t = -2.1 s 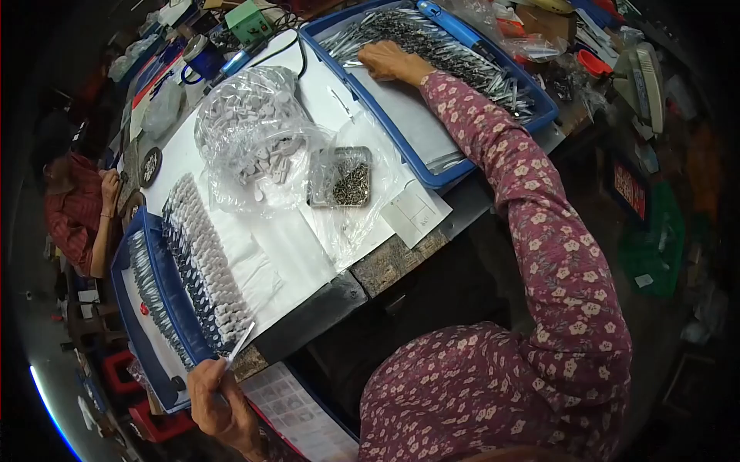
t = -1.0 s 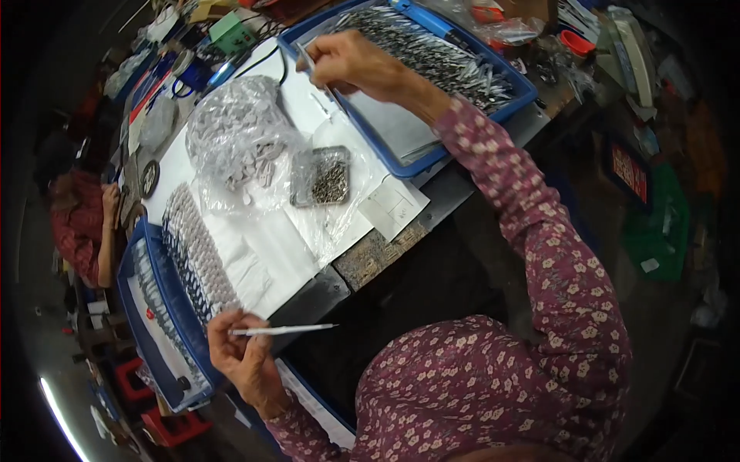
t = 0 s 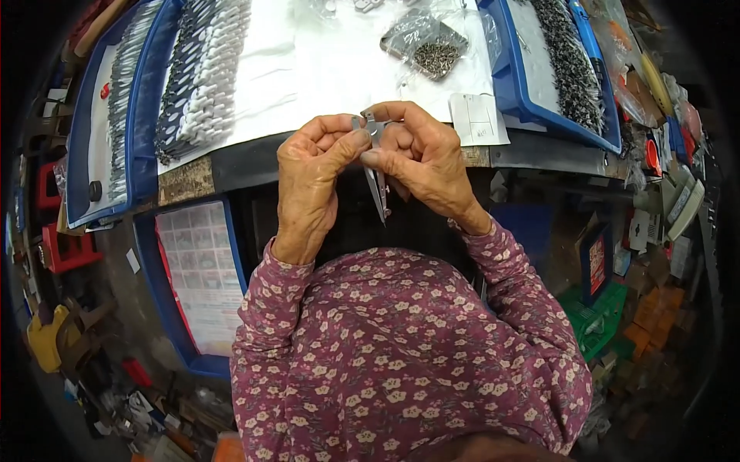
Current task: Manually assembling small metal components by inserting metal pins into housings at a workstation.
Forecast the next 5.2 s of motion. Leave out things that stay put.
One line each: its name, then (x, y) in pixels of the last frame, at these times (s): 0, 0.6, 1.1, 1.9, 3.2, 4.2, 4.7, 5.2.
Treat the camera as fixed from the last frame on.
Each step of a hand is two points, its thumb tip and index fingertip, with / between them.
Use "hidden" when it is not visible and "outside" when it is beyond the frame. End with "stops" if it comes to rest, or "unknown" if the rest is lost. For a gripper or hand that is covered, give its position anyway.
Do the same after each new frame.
silver compass leg with needle tip: (371, 177) (374, 178) (367, 176) (350, 166) (309, 75) (319, 109) (327, 193) hidden
silver compass leg with thumbscrew: (380, 177) (381, 180) (372, 177) (357, 167) (316, 70) (327, 107) (331, 195) hidden
white plastic compass head: hidden hidden hidden hidden outside (352, 91) (350, 185) (360, 249)
left hand: (361, 132)/(356, 120) (366, 131)/(362, 126) (360, 126)/(355, 125) (352, 121)/(351, 127) (312, 82)/(305, 81) (319, 114)/(315, 110) (334, 197)/(328, 187) (351, 257)/(347, 247)
right hand: (368, 154)/(369, 121) (370, 151)/(366, 121) (361, 148)/(359, 117) (360, 110)/(351, 112) outside (365, 89)/(355, 81) (362, 187)/(351, 175) (367, 255)/(366, 244)

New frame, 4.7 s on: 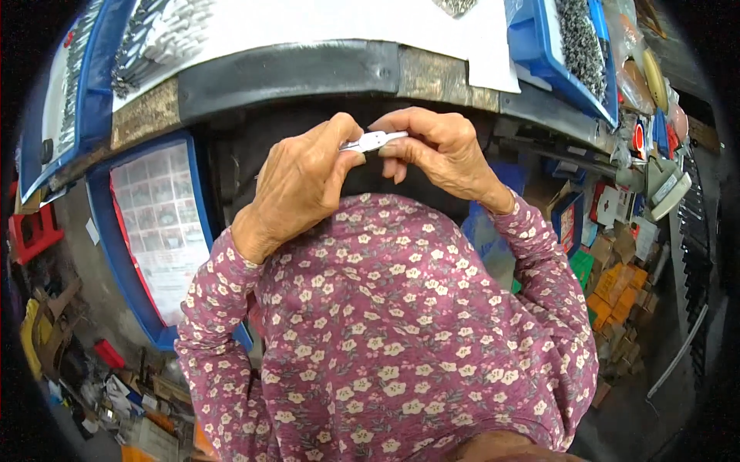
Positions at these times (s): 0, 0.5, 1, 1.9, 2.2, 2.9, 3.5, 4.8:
white plastic compass head: (373, 140) (375, 205) (372, 211) (368, 214) (368, 209) (373, 198) (375, 183) (371, 81)
left hand: (356, 151)/(350, 141) (366, 213)/(363, 204) (361, 219)/(357, 208) (361, 223)/(358, 210) (362, 216)/(358, 206) (359, 206)/(358, 201) (363, 191)/(357, 184) (367, 96)/(364, 89)
right hand: (388, 143)/(375, 129) (382, 212)/(382, 201) (377, 217)/(377, 204) (369, 223)/(368, 210) (372, 220)/(367, 202) (377, 205)/(371, 196) (383, 187)/(381, 180) outside/(453, 2)

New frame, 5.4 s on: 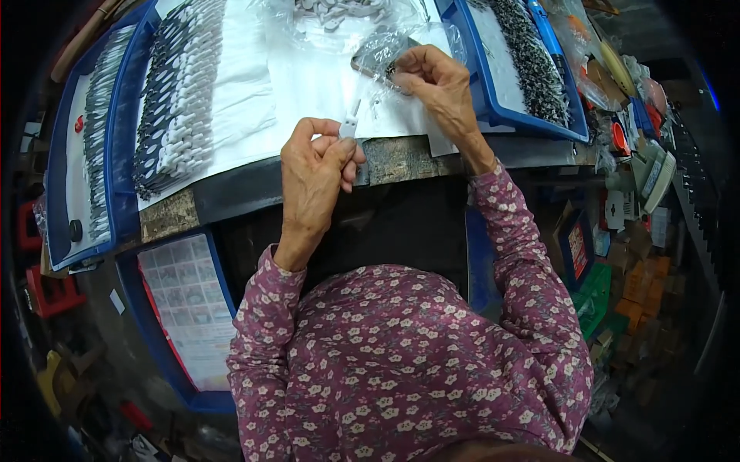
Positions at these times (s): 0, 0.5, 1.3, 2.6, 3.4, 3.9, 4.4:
white plastic compass head: (348, 128) (354, 121) (364, 116) (372, 127) (372, 135) (376, 132) (381, 134)
small metal pin: (392, 76) (362, 116) (369, 116) hidden hidden hidden hidden
left hand: (352, 137)/(344, 132) (357, 131)/(349, 127) (365, 126)/(359, 123) (365, 125)/(365, 135) (362, 128)/(361, 143) (364, 128)/(366, 141) (367, 128)/(368, 145)
right hand: (399, 77)/(400, 67) (370, 120)/(371, 96) (375, 110)/(372, 85) (381, 116)/(374, 117) (381, 117)/(367, 125) (384, 115)/(372, 122) (387, 119)/(376, 126)

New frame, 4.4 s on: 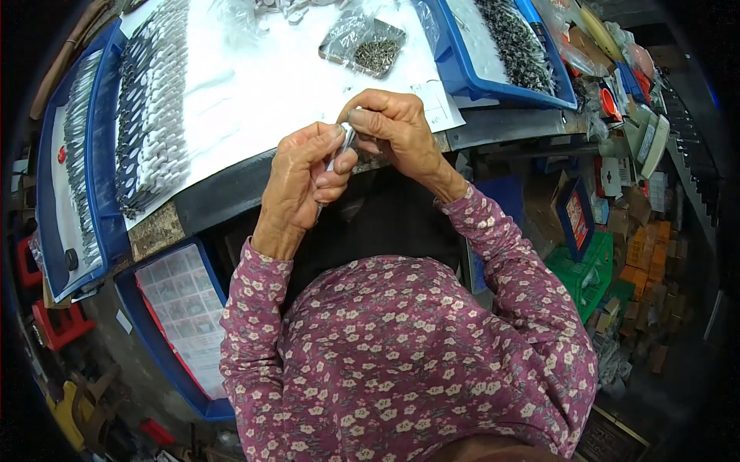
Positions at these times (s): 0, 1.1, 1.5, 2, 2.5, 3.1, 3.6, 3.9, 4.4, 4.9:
white plastic compass head: (348, 132) (346, 138) (347, 144) (346, 139) (350, 134) (328, 133) (323, 132) (322, 126) (324, 131) (325, 131)
small metal pin: hidden hidden hidden hidden hidden hidden (371, 57) (340, 94) (328, 126) (332, 127)
left hand: (333, 127)/(336, 144) (333, 133)/(339, 149) (335, 138)/(339, 153) (336, 134)/(341, 151) (343, 131)/(345, 148) (327, 139)/(327, 147) (323, 140)/(321, 139) (326, 134)/(323, 132) stops
right hand: (353, 115)/(342, 123) (349, 121)/(341, 129) (353, 123)/(342, 134) (353, 121)/(343, 128) (356, 120)/(346, 128) (371, 59)/(373, 56) (375, 57)/(375, 62) (349, 92)/(349, 92) (337, 124)/(340, 120) (339, 124)/(347, 120)

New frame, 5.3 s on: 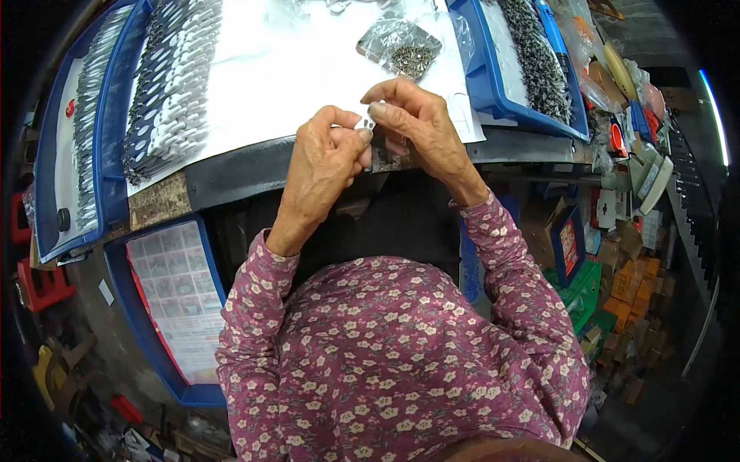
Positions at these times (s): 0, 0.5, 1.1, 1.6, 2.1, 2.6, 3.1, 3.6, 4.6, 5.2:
silver compass leg with needle tip: hidden (348, 157) (348, 162) (347, 158) (330, 157) (253, 72) (196, 14) (175, 25) hidden hidden
silver compass leg with thumbscrew: hidden (353, 159) (353, 164) (353, 158) (335, 158) (256, 74) (198, 17) (177, 28) hidden hidden
white plastic compass head: (365, 122) (367, 127) (369, 133) (368, 132) (344, 134) (275, 55) (221, 1) (198, 10) hidden hidden
left hand: (368, 131)/(363, 133) (359, 118)/(363, 133) (358, 122)/(362, 139) (359, 125)/(359, 140) (339, 124)/(339, 134) (299, 110)/(300, 93) (276, 125)/(274, 93) (283, 128)/(288, 104) (84, 181)/(82, 166) (92, 183)/(88, 165)
right hand: (374, 112)/(370, 106) (373, 111)/(366, 114) (374, 112)/(369, 119) (371, 112)/(366, 119) (357, 129)/(341, 118) (317, 110)/(306, 101) (224, 5)/outside (204, 10)/(200, 3) (256, 31)/(251, 28) (376, 79)/(373, 70)

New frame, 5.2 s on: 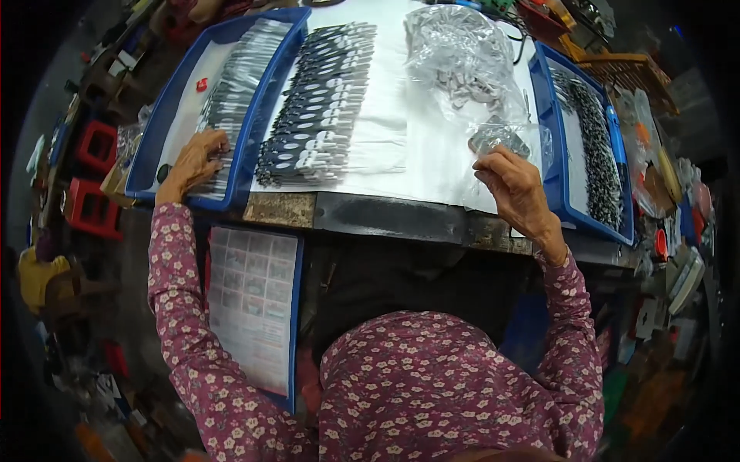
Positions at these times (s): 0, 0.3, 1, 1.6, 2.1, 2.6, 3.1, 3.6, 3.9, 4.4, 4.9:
silver compass leg with needle tip: hidden hidden (192, 151) (181, 108) (394, 171) (422, 188) (423, 201) (427, 192) (435, 195) (435, 232) (441, 226)
silver compass leg with thumbscrew: hidden hidden (559, 137) (567, 135) (575, 134) (460, 197) (441, 186) (453, 195) (454, 218) (454, 231) (448, 229)
left hand: (217, 163)/(221, 147) (215, 169)/(224, 151) (198, 152)/(204, 133) (185, 119)/(185, 108) (400, 174)/(403, 168) (425, 192)/(427, 188) (438, 201)/(444, 192) (445, 198)/(445, 185) (435, 189)/(436, 183) (436, 189)/(435, 193) (439, 183)/(438, 187)
right hand: (482, 174)/(482, 167) (521, 167)/(521, 162) (568, 142)/(565, 138) (554, 131)/(554, 130) (588, 134)/(578, 132) (458, 210)/(457, 202) (452, 202)/(444, 182) (462, 206)/(463, 199) (452, 229)/(453, 228) (450, 205)/(441, 197) (449, 203)/(439, 180)

